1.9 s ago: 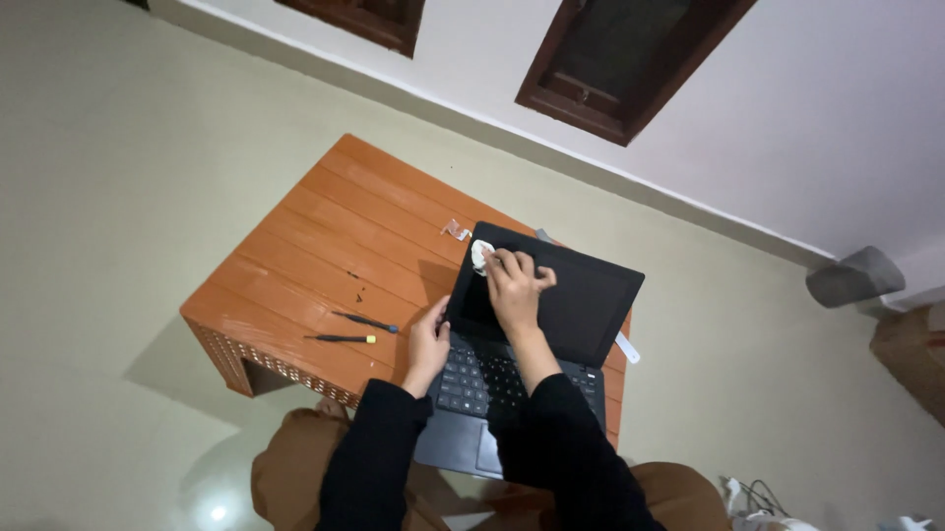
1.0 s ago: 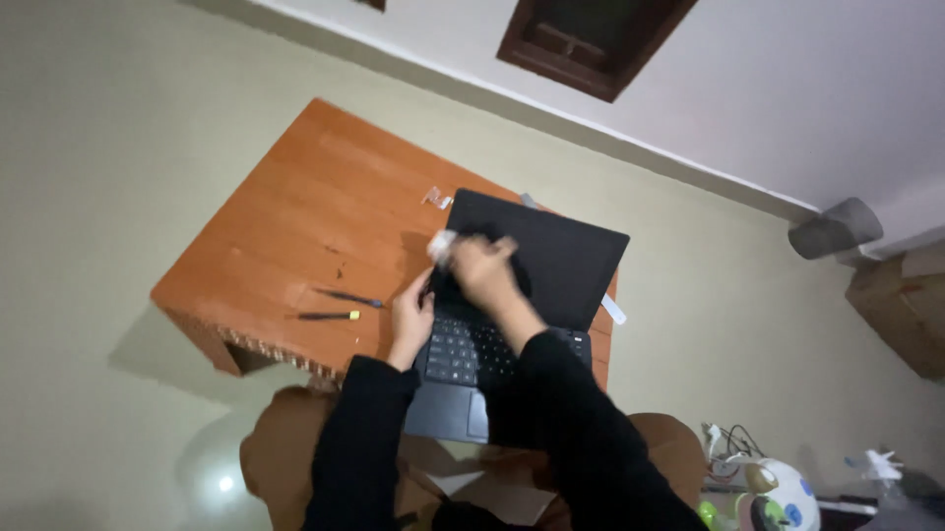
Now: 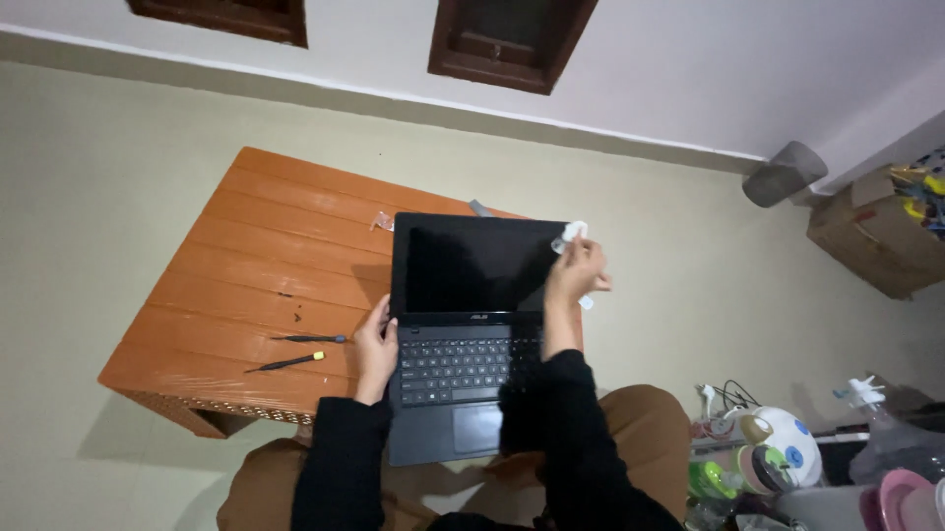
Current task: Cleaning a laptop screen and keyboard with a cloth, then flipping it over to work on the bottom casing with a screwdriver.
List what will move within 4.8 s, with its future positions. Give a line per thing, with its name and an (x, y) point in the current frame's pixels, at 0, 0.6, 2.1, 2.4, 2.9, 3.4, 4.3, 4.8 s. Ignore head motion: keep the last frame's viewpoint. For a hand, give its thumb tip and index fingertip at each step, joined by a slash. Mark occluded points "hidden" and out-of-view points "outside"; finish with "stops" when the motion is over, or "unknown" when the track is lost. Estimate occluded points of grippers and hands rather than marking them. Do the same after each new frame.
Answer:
crumpled white wipe: (571, 235) (516, 238) (594, 265) (552, 255) (436, 332) (560, 334) (562, 446) (527, 481)
left hand: (396, 321)/(390, 293) (391, 321)/(383, 293) (393, 328)/(386, 300) (392, 327)/(385, 298) (390, 331)/(383, 303) (387, 337)/(379, 309) (391, 348)/(381, 319) (393, 345)/(381, 316)
right hand: (569, 243)/(567, 235) (517, 246)/(513, 240) (596, 271)/(593, 269) (557, 255)/(555, 254) (456, 330)/(451, 331) (562, 342)/(560, 336) (567, 456)/(562, 453) (545, 484)/(539, 482)

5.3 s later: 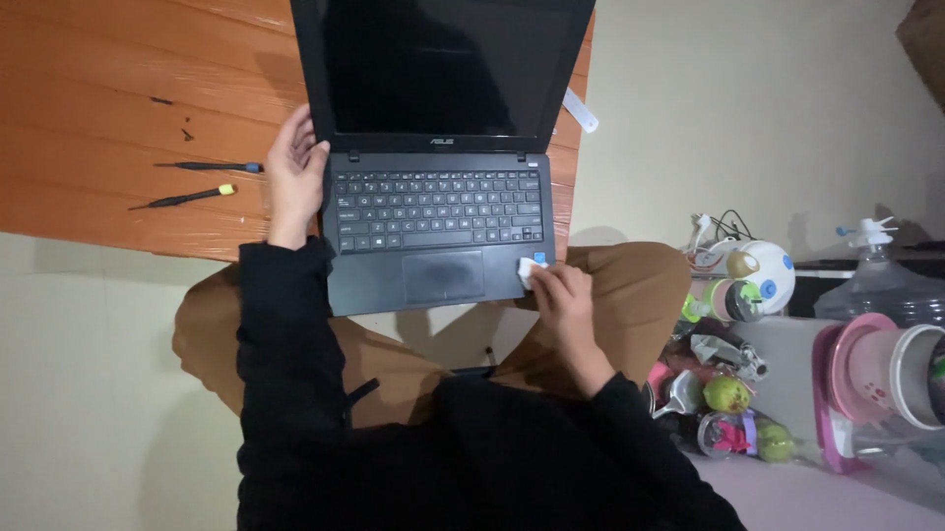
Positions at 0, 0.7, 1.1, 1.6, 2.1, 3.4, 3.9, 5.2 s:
black ASUS laptop: (440, 153) (440, 153) (440, 153) (440, 153) (440, 153) (460, 131) (458, 186) (427, 201)
crumpled white wipe: (529, 271) (539, 209) (406, 149) (308, 202) (233, 102) stops
left hand: (332, 145)/(310, 101) (330, 140)/(309, 100) (322, 122)/(315, 90) (310, 131)/(302, 96) (296, 138)/(272, 93) outside (433, 112)/(448, 83) (414, 285)/(394, 276)
right hand: (533, 276)/(532, 269) (543, 222)/(541, 223) (430, 145)/(426, 141) (330, 205)/(330, 206) (560, 173)/(542, 157) (474, 287)/(483, 225) (451, 282)/(476, 240) (466, 286)/(446, 259)

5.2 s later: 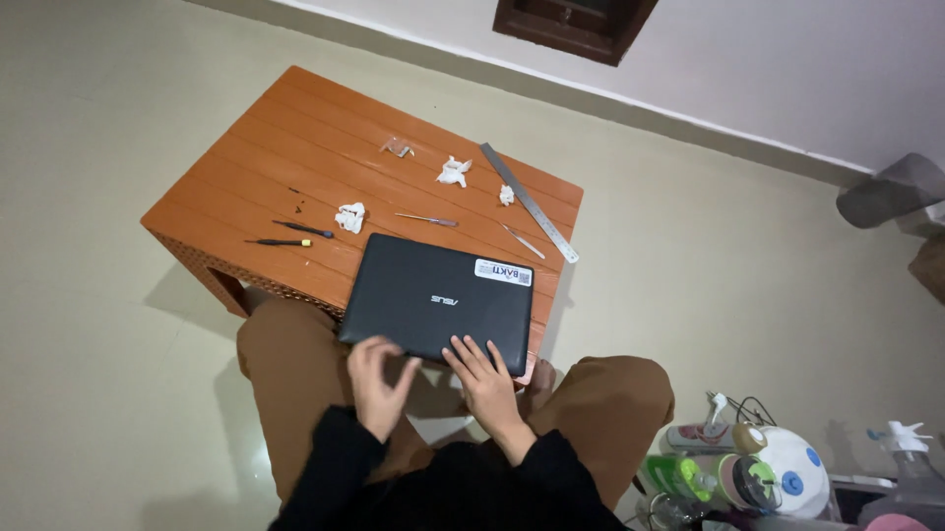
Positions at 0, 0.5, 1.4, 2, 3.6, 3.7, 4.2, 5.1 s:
black ASUS laptop: (442, 299) (441, 300) (468, 245) (470, 295) (440, 298) stops
left hand: (418, 366)/(406, 354) (369, 320)/(360, 324) (401, 305)/(391, 287) (400, 332)/(390, 310) (447, 243)/(438, 228) (478, 243)/(473, 231) (512, 213)/(509, 189) (376, 129)/(369, 121)
right hand: (459, 375)/(447, 347) (455, 363)/(439, 339) (493, 297)/(504, 279) (524, 327)/(522, 310) (532, 345)/(531, 328) (556, 339)/(563, 323) (589, 316)/(573, 255) (345, 452)/(349, 458)

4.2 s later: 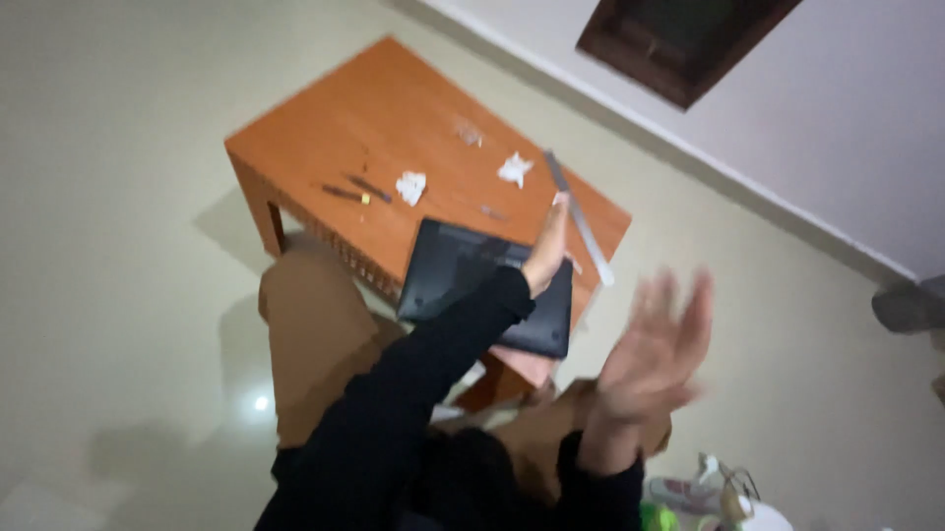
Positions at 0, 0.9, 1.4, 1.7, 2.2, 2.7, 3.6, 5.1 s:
purple-handled screwdriver: (489, 211) (489, 211) (489, 211) (489, 211) (489, 211) (489, 211) (489, 211) (676, 293)
left hand: (604, 217)/(601, 194) (478, 104)/(474, 94) (515, 89)/(519, 91) (648, 363)/(657, 351) (620, 412)/(642, 393) (426, 201)/(428, 192) (382, 152)/(382, 154) (492, 297)/(497, 294)
right hand: (671, 337)/(668, 273) (431, 398)/(431, 406) (464, 390)/(456, 380) (567, 256)/(573, 250) (625, 216)/(618, 209) (563, 293)/(567, 269) (596, 305)/(595, 293) (661, 329)/(656, 327)

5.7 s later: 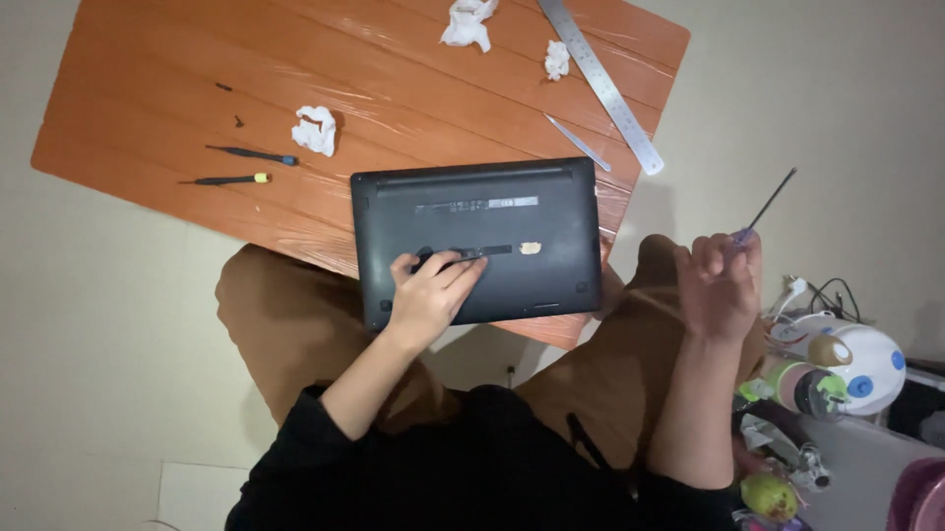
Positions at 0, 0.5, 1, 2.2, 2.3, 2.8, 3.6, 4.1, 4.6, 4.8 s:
purple-handled screwdriver: (763, 211) (793, 215) (686, 261) (524, 248) (525, 248) (528, 248) (547, 237) (552, 235) (541, 240) (517, 249)
tiny black screw: hidden hidden (479, 260) hidden hidden (487, 263) (501, 250) (506, 245) hidden hidden
left hand: (474, 272)/(489, 259) (472, 264)/(477, 251) (463, 254)/(463, 228) (475, 266)/(478, 260) (476, 266)/(478, 260) (476, 268)/(478, 263) (481, 270)/(482, 263) (482, 278)/(482, 256) (478, 275)/(471, 256) (473, 269)/(466, 250)
right hand: (743, 255)/(737, 250) (760, 263)/(763, 245) (711, 257)/(699, 254) (579, 228)/(564, 227) (582, 227)/(566, 224) (584, 225)/(571, 223) (602, 218)/(583, 215) (612, 213)/(593, 212) (596, 211)/(580, 216) (545, 238)/(543, 234)

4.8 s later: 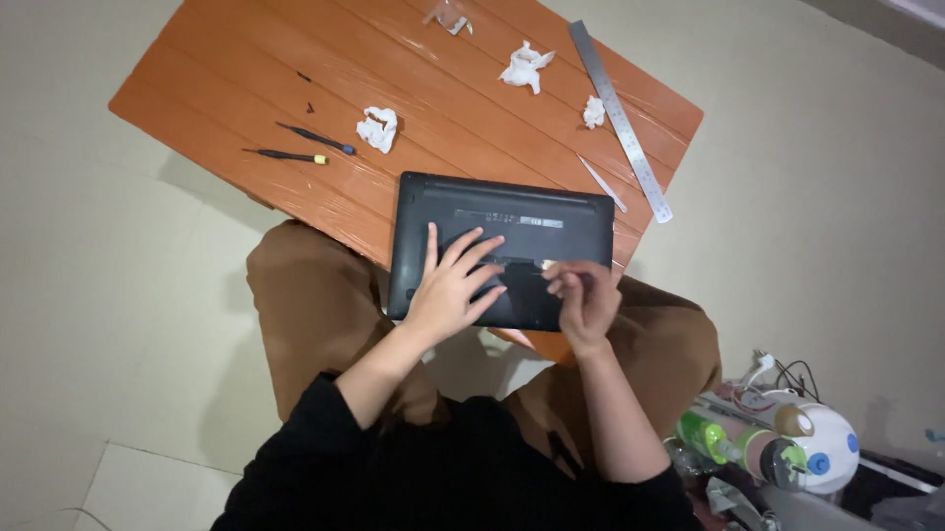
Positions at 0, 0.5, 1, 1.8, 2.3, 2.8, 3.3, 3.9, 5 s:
purple-handled screwdriver: (552, 271) (543, 267) (528, 273) (526, 265) (530, 267) (534, 265) (523, 265) (521, 269) (530, 266)
right hand: (575, 267)/(572, 265) (539, 262)/(533, 246) (527, 268)/(524, 246) (520, 267)/(533, 249) (524, 266)/(541, 253) (530, 264)/(544, 253) (516, 269)/(530, 249) (519, 272)/(531, 259) (525, 267)/(544, 257)

